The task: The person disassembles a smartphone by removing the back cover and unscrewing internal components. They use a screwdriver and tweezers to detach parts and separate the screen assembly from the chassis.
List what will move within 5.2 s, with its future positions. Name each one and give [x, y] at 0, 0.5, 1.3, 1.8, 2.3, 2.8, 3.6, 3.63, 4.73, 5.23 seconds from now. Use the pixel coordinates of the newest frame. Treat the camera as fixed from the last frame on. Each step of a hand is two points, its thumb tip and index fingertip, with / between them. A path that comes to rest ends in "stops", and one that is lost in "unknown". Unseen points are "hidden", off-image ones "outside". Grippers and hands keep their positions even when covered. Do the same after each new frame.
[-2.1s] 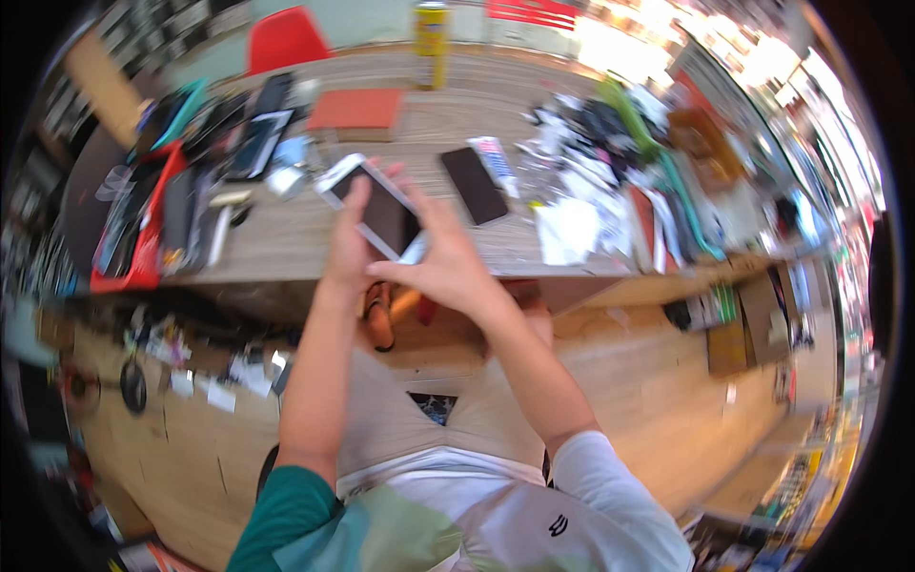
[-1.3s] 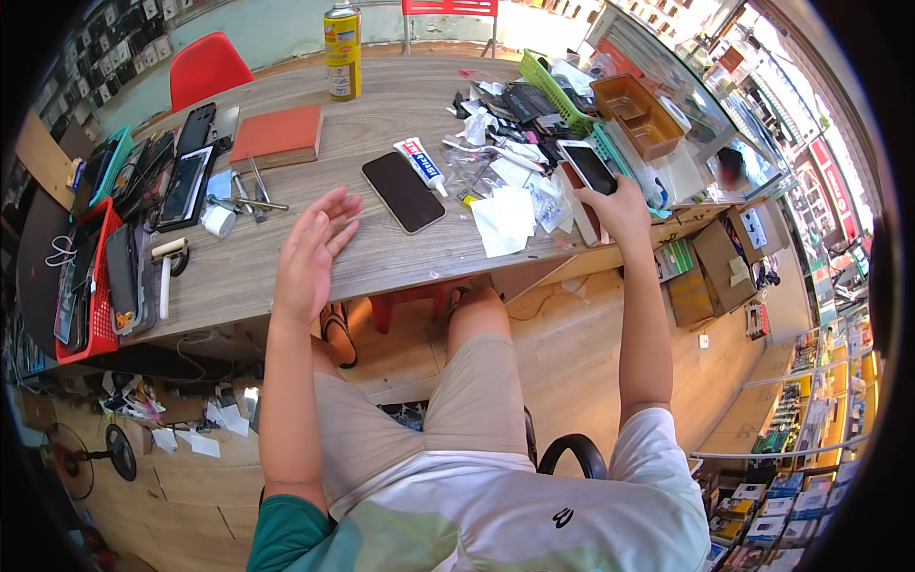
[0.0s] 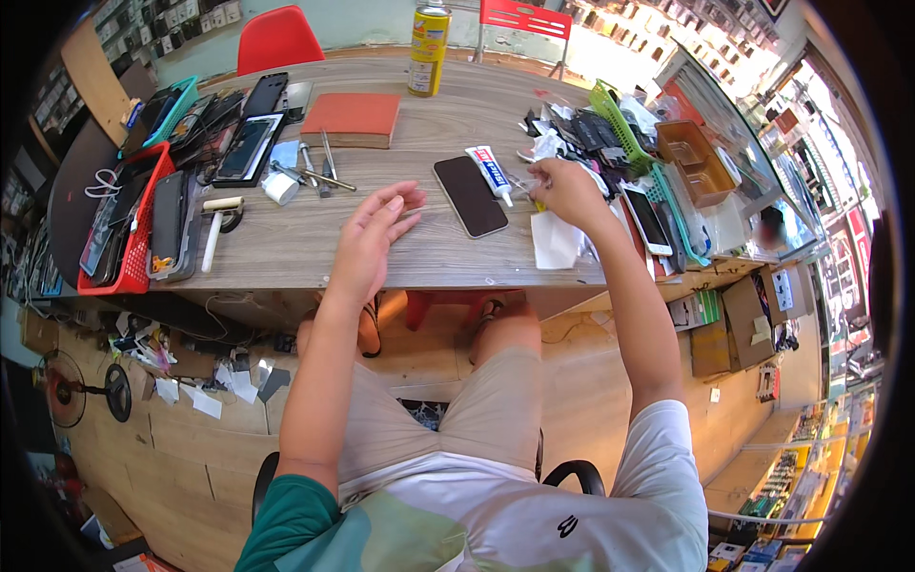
bunch of clear plastic wrappers and white paper: [558, 229] [636, 179] [496, 278] [316, 380] [247, 396] [148, 345] hidden hidden hidden hidden
white charger plug: [280, 187] [280, 187] [280, 187] [280, 187] [280, 187] [280, 187] [324, 260] [361, 281] [692, 376] [550, 417]
left hand: [394, 201]/[413, 185] [419, 207]/[432, 194] [479, 274]/[479, 256] [311, 367]/[319, 346] [239, 401]/[236, 390] [128, 336]/[148, 339] [249, 381]/[246, 366] [251, 379]/[249, 365] [288, 353]/[287, 351] [282, 357]/[282, 365]
right hand: [534, 192]/[536, 169] [670, 146]/[672, 133] [490, 308]/[498, 286] [358, 360]/[354, 347] [278, 442]/[262, 423] [368, 393]/[365, 382] [334, 248]/[334, 251] [381, 267]/[372, 267] [700, 377]/[692, 366] [565, 399]/[560, 399]

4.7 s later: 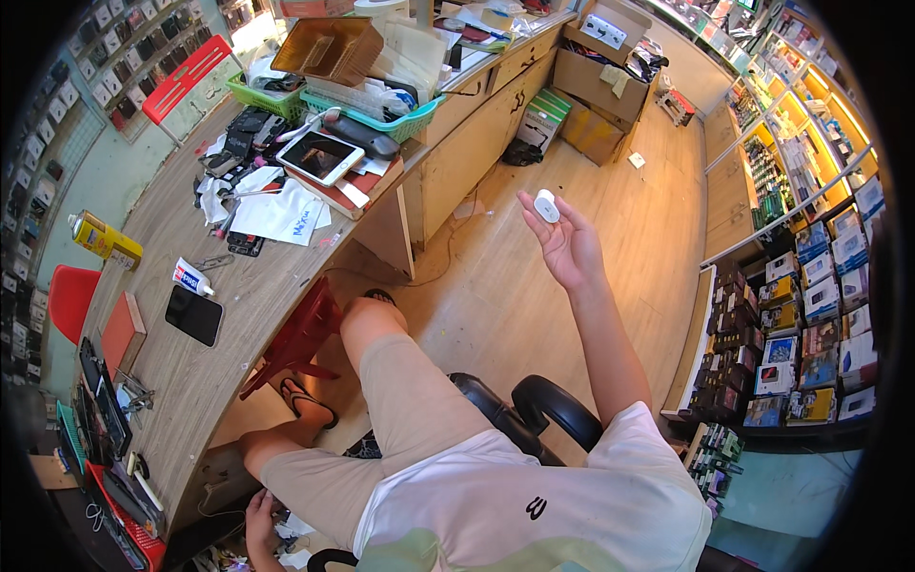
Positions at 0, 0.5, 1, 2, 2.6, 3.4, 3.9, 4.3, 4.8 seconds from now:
white charger plug: [546, 207] [496, 332] hidden hidden hidden hidden hidden hidden hidden
red-brown book: [123, 333] [123, 333] [123, 333] [123, 333] [123, 333] [122, 299] [168, 349] [201, 386] [200, 370]
black smartphone: [193, 315] [193, 315] [193, 315] [193, 315] [193, 315] [203, 315] [217, 303] [218, 290] [198, 306]
left hand: [267, 492]/[270, 489] [267, 499]/[276, 501] [264, 491]/[266, 490] [269, 498]/[254, 489] [190, 409]/[184, 398] [143, 304]/[116, 249] [202, 361]/[163, 292] [244, 390]/[193, 335] [179, 375]/[166, 350]
right hand: [559, 198]/[540, 195] [494, 307]/[491, 309] [592, 19]/[580, 25] [412, 321]/[422, 320] [220, 342]/[215, 295] [227, 329]/[216, 285] [226, 315]/[225, 275] [227, 301]/[237, 258] [207, 323]/[222, 275]

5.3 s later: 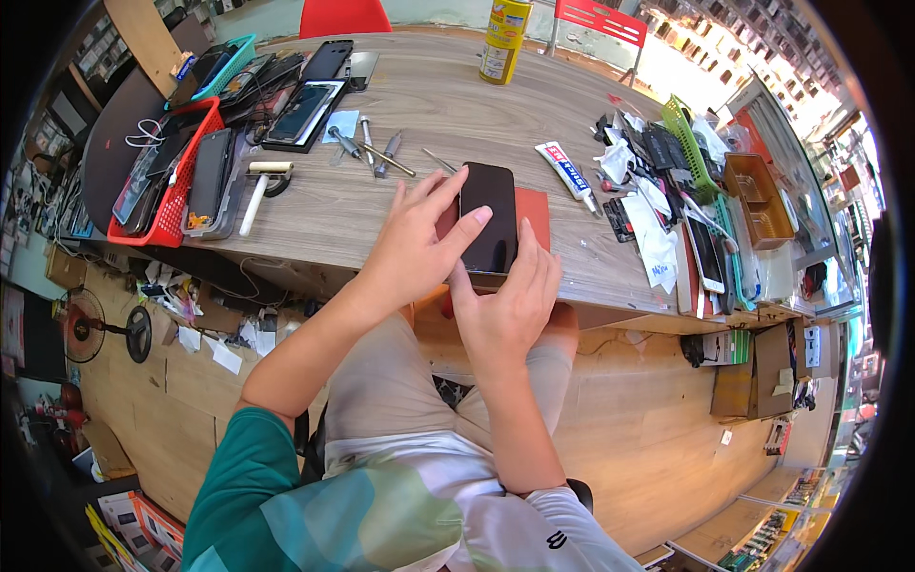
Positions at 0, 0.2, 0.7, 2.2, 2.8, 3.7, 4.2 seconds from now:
left hand: [484, 221]/[462, 170] [489, 233]/[475, 167] [488, 297]/[442, 196] [477, 269]/[438, 169] [485, 307]/[452, 210] [486, 304]/[438, 187] [459, 272]/[431, 182]
right hand: [455, 262]/[525, 221] [454, 291]/[523, 235] [546, 216]/[553, 181] [521, 247]/[548, 184] [472, 331]/[488, 271] [511, 266]/[547, 198] [495, 303]/[541, 197]

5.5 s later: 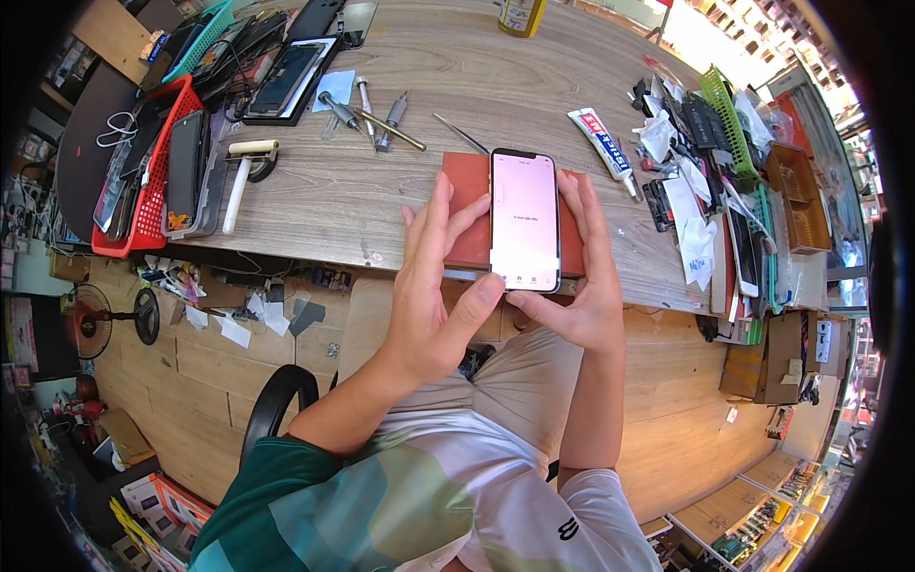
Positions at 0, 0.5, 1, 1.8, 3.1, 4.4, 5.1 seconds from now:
left hand: [499, 282]/[441, 172] [510, 292]/[449, 184] [521, 295]/[470, 183] [514, 290]/[471, 184] [526, 285]/[461, 169] [484, 241]/[461, 143] [485, 256]/[463, 148]
right hand: [509, 295]/[581, 173] [530, 288]/[580, 208] [525, 258]/[562, 201] [527, 267]/[562, 235] [571, 188]/[577, 140] [599, 236]/[595, 220] [665, 214]/[668, 199]

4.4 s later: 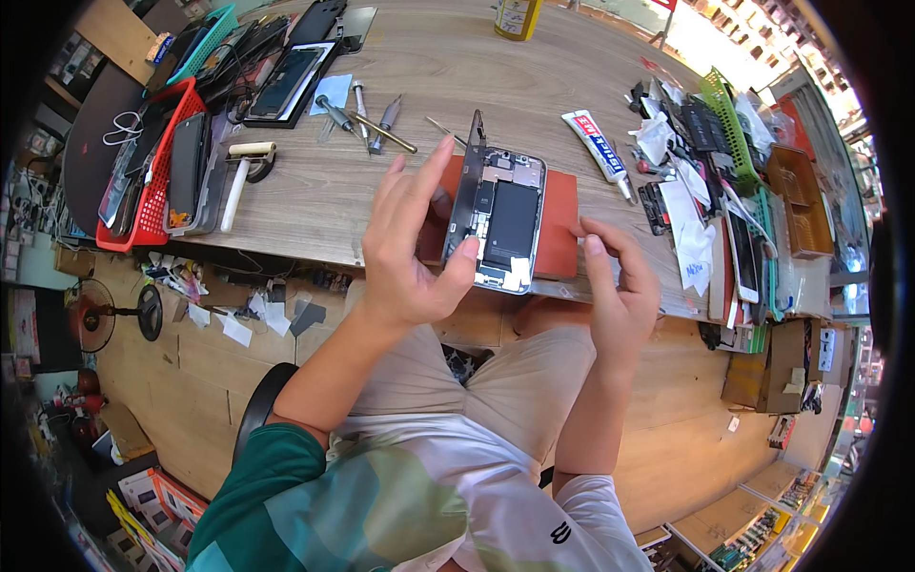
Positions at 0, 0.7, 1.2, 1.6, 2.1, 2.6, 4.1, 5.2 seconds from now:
black smartphone: [503, 220] [501, 217] [493, 214] [493, 213] [490, 208] [494, 206] [493, 201] [496, 210]
dark gray precision screwdriver: [386, 124] [386, 124] [386, 124] [384, 131] [411, 130] [405, 131] [554, 148] [523, 151]
left hand: [471, 244]/[447, 146] [472, 259]/[449, 151] [479, 264]/[456, 146] [489, 270]/[464, 150] [499, 273]/[469, 153] [481, 272]/[459, 149] [486, 277]/[461, 162] [481, 279]/[459, 156]
right hand: [590, 240]/[586, 224] [659, 218]/[662, 202] [587, 81]/[588, 74] [416, 111]/[399, 108] [431, 123]/[408, 117] [436, 122]/[424, 118] [538, 180]/[557, 121] [504, 169]/[518, 135]

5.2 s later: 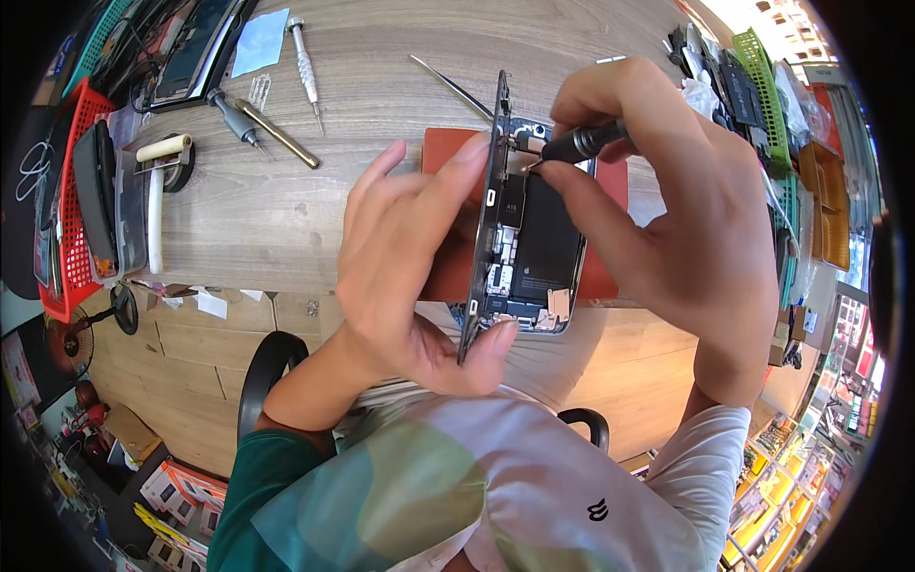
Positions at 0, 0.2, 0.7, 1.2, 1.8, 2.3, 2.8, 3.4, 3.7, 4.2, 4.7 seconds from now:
dark gray precision screwdriver: [586, 142] [585, 150] [607, 161] [612, 151] [660, 225] [631, 337] [632, 336] [650, 343] [659, 330] [692, 202] [649, 124]
left hand: [506, 316]/[476, 141] [506, 308]/[471, 135] [503, 306]/[473, 134] [500, 305]/[472, 134] [500, 300]/[475, 137] [501, 299]/[461, 133] [505, 298]/[454, 131] [505, 310]/[456, 135] [507, 313]/[464, 135] [505, 312]/[475, 138] [511, 329]/[471, 145]
right hand: [544, 156]/[579, 112] [556, 164]/[578, 113] [553, 165]/[589, 109] [562, 176]/[594, 116] [610, 229]/[652, 174] [598, 341]/[643, 316] [596, 335]/[638, 305] [612, 341]/[661, 319] [617, 321]/[674, 294] [640, 194]/[687, 147] [610, 152]/[640, 102]

